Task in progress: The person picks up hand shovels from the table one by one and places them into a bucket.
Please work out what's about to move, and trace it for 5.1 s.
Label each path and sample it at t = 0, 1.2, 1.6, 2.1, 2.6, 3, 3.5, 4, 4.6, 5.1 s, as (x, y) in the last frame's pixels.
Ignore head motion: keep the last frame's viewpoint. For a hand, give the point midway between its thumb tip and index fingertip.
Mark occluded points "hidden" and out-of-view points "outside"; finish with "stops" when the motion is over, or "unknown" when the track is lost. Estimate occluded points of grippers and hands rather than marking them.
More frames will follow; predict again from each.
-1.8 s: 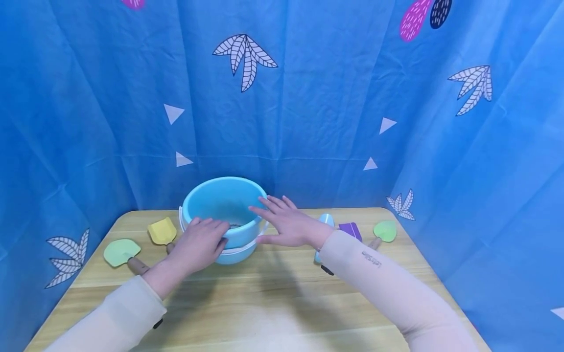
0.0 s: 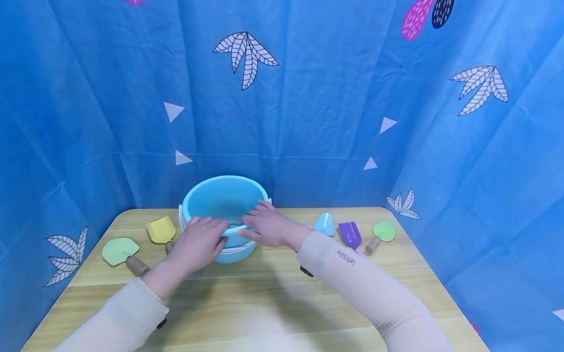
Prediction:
light blue plastic bucket: (225, 218) (225, 218) (227, 218) (228, 218) (229, 219) (232, 220) (236, 221) (239, 222) (244, 222) (250, 223)
left hand: (223, 239) (222, 239) (222, 239) (221, 240) (223, 240) (226, 240) (229, 241) (232, 242) (237, 242) (243, 243)
right hand: (236, 230) (237, 234) (241, 234) (242, 234) (243, 234) (245, 235) (249, 236) (252, 236) (257, 238) (262, 239)

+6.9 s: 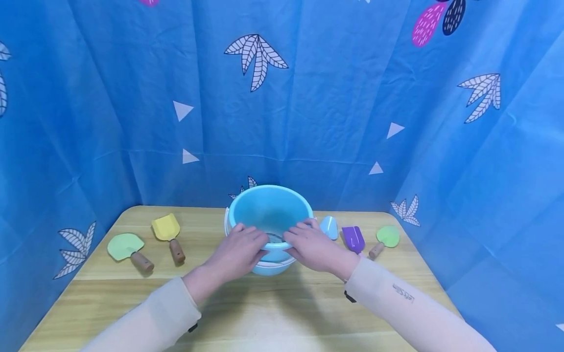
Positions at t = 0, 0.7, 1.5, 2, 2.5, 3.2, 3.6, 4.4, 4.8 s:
left hand: (263, 252) (266, 255) (266, 257) (266, 257) (270, 254) (247, 230) (230, 223) (195, 214) (181, 216)

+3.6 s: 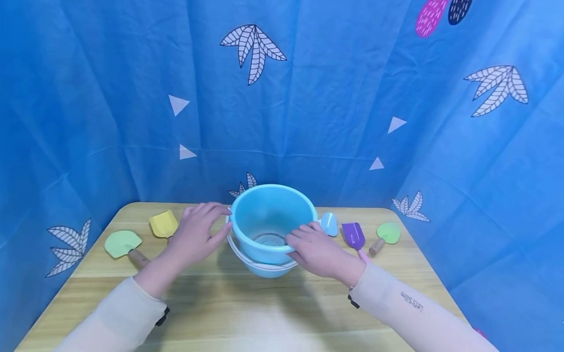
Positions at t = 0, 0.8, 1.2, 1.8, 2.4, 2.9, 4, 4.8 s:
left hand: (227, 220) (192, 212) (178, 213) (169, 226) (172, 242) (171, 246) (167, 246) (165, 246)

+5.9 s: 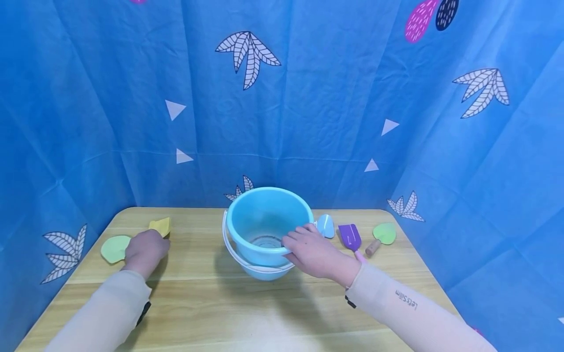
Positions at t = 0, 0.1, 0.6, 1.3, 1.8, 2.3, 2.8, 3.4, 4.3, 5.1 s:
yellow shovel with wooden handle: (157, 235) (156, 234) (158, 226) (174, 217) (189, 209) (201, 204) (219, 195) (237, 201) (260, 208) (264, 216)
left hand: (153, 246) (152, 246) (153, 238) (163, 232) (176, 227) (186, 222) (202, 212) (219, 217) (242, 221) (248, 226)

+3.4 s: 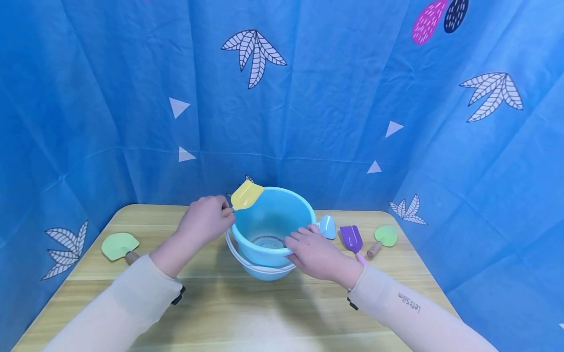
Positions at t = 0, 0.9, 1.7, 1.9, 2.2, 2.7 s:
yellow shovel with wooden handle: (241, 200) (264, 208) (267, 216) (268, 220) (269, 222) (271, 228)
left hand: (222, 217) (245, 221) (251, 226) (254, 229) (257, 228) (259, 229)

